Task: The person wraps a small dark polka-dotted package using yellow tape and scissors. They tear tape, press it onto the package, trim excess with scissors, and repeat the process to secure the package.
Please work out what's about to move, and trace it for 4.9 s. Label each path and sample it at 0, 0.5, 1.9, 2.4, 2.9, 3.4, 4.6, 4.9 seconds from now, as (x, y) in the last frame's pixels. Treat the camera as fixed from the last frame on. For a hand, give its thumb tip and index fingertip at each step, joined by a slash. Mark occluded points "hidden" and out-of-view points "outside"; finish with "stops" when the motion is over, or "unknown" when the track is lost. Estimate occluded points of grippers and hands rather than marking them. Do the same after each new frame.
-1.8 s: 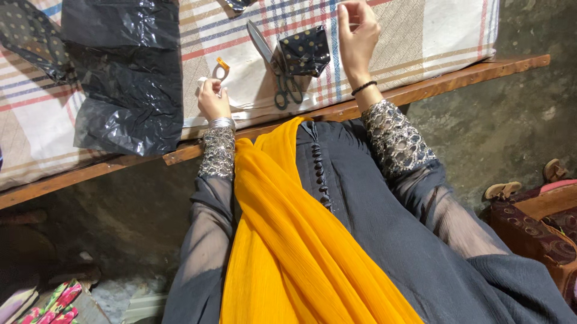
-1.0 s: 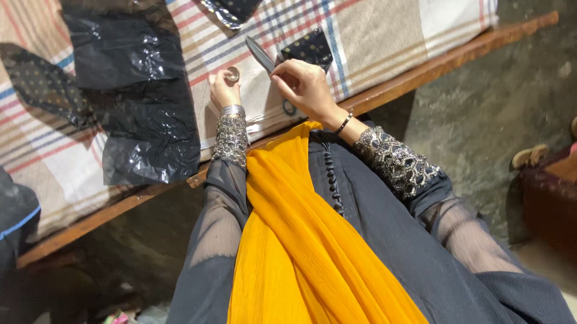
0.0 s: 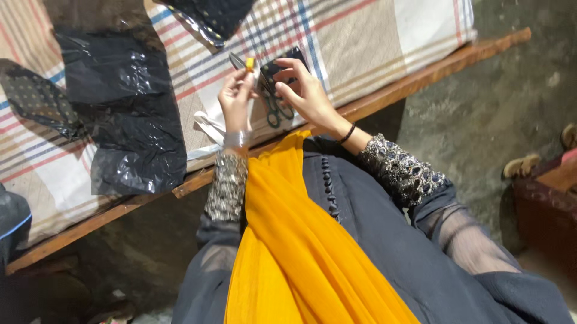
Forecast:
small yellow tape roll: (250, 65) (299, 92) (331, 127) (322, 130) (295, 146) (269, 138) (254, 131) (249, 129)
scissors with teal handles: (264, 87) (264, 87) (264, 87) (264, 87) (264, 87) (264, 87) (293, 90) (293, 91)
left hand: (250, 77)/(250, 71) (295, 110)/(296, 100) (327, 131)/(328, 133) (326, 141)/(317, 126) (287, 130)/(284, 127) (249, 120)/(248, 122) (231, 127)/(238, 119) (233, 125)/(237, 118)
right hand: (278, 84)/(276, 63) (300, 95)/(293, 81) (337, 127)/(333, 118) (321, 125)/(314, 111) (294, 131)/(304, 116) (295, 131)/(292, 121) (302, 121)/(308, 98) (302, 121)/(306, 107)

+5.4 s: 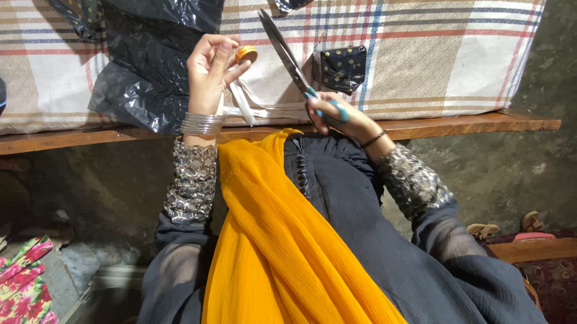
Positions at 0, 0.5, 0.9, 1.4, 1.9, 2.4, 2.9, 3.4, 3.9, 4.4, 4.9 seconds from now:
small yellow tape roll: (246, 55) (243, 44) (241, 43) (241, 48) (242, 60) (253, 68) (274, 59) (279, 63) (266, 80) (256, 94) (256, 94)
scissors with teal handles: (299, 80) (297, 104) (290, 104) (291, 105) (290, 101) (291, 82) (293, 71) stops
small dark polka-dotted package: (342, 68) (342, 68) (342, 68) (342, 68) (342, 68) (342, 68) (342, 68) (342, 68) (342, 68) (342, 68) (369, 65)
left hand: (227, 42)/(234, 47) (225, 41)/(228, 37) (228, 46)/(231, 46) (226, 55)/(229, 57) (227, 63)/(231, 65) (236, 63)/(242, 63) (244, 80)/(254, 37) (267, 84)/(264, 43) (281, 95)/(270, 78) (307, 83)/(330, 57) (318, 79)/(332, 71)
right hand: (313, 100)/(314, 114) (351, 93)/(322, 142) (338, 92)/(313, 143) (335, 97)/(317, 142) (327, 99)/(321, 138) (291, 102)/(301, 104) (283, 94)/(278, 101) (283, 86)/(277, 89) (371, 57)/(368, 58) (360, 72)/(359, 72) (348, 72)/(349, 70)

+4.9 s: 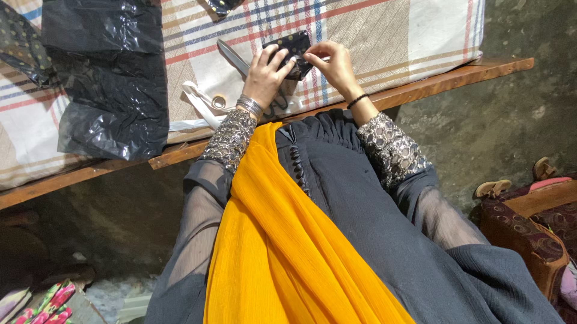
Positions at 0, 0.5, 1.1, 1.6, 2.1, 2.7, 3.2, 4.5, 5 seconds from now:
left hand: (280, 71)/(291, 58) (281, 72)/(291, 60) (283, 72)/(290, 61) (282, 71)/(291, 62) (282, 71)/(288, 65) (281, 72)/(287, 65) (285, 75)/(284, 69) (284, 55)/(281, 52) (279, 45)/(274, 43)
right hand: (308, 55)/(309, 53) (303, 54)/(305, 52) (298, 55)/(306, 55) (297, 54)/(314, 44) (306, 45)/(315, 35) (292, 54)/(308, 42) (320, 50)/(312, 35) (291, 70)/(289, 52) (292, 69)/(296, 44)

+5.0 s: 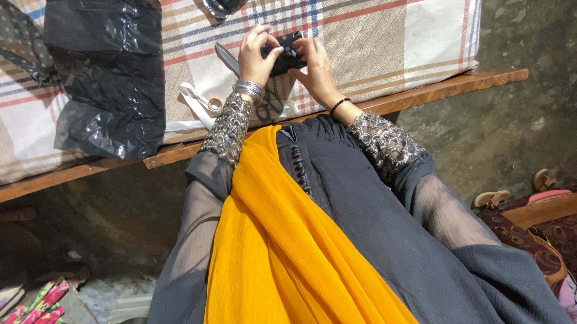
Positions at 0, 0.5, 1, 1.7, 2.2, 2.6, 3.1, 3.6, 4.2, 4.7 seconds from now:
small yellow tape roll: (215, 104) (215, 104) (215, 104) (215, 104) (229, 106) (237, 72) (232, 71) (222, 88) stops
small dark polka-dotted package: (285, 53) (290, 53) (293, 57) (282, 66) (254, 50) stops
left hand: (279, 48)/(274, 46) (280, 50)/(276, 46) (275, 44)/(273, 40) (211, 100)/(207, 95) (228, 103)/(226, 100) (245, 79)/(238, 75) (248, 91)/(244, 78) (241, 92)/(242, 96) (243, 91)/(243, 98) (247, 92)/(247, 98)
right hand: (292, 72)/(296, 47) (296, 81)/(283, 69) (290, 90)/(274, 65) (289, 84)/(279, 61) (280, 95)/(265, 84) (258, 91)/(256, 77) (261, 72)/(255, 61) (258, 81)/(253, 69) (255, 88)/(251, 66) (257, 85)/(248, 70)

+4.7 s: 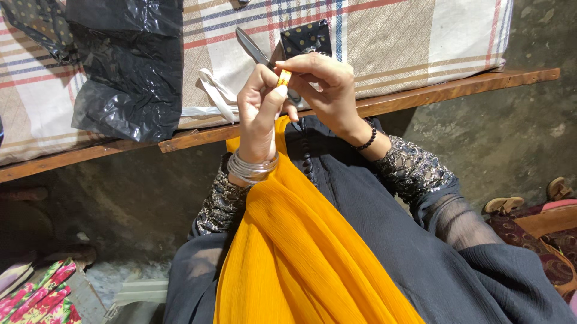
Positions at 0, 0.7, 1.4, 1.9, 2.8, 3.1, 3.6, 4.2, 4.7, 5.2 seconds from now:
left hand: (280, 86)/(279, 92) (281, 82)/(278, 87) (287, 85)/(289, 86) (286, 86)/(286, 92) (288, 87)/(293, 88) (290, 88)/(296, 79) (293, 89)/(297, 82) (290, 91)/(296, 97) (287, 93)/(293, 99) (281, 89)/(290, 95)
right hand: (289, 79)/(283, 63) (290, 74)/(286, 57) (289, 79)/(278, 56) (294, 76)/(286, 57) (296, 76)/(285, 53) (298, 70)/(284, 65) (299, 67)/(287, 59) (299, 73)/(289, 58) (301, 78)/(289, 62) (296, 79)/(284, 56)

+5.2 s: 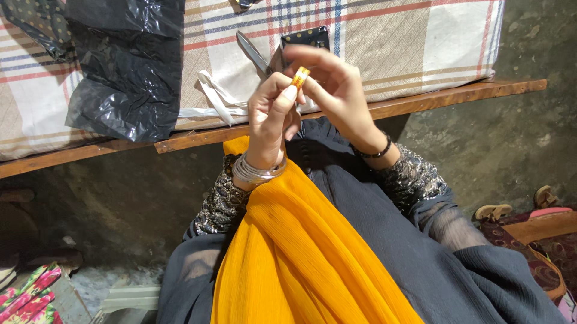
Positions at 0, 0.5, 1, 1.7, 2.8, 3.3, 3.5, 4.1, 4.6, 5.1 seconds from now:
left hand: (287, 90)/(296, 96) (295, 91)/(300, 100) (290, 90)/(296, 99) (293, 91)/(297, 96) (281, 88)/(295, 86) (283, 88)/(290, 83) (287, 91)/(295, 85) stops
right hand: (302, 80)/(292, 57) (303, 79)/(293, 62) (305, 75)/(296, 61) (300, 75)/(291, 61) (304, 72)/(294, 72) (296, 76)/(284, 61) (299, 75)/(287, 59) (304, 73)/(291, 59) (297, 78)/(287, 64) (296, 77)/(286, 62)

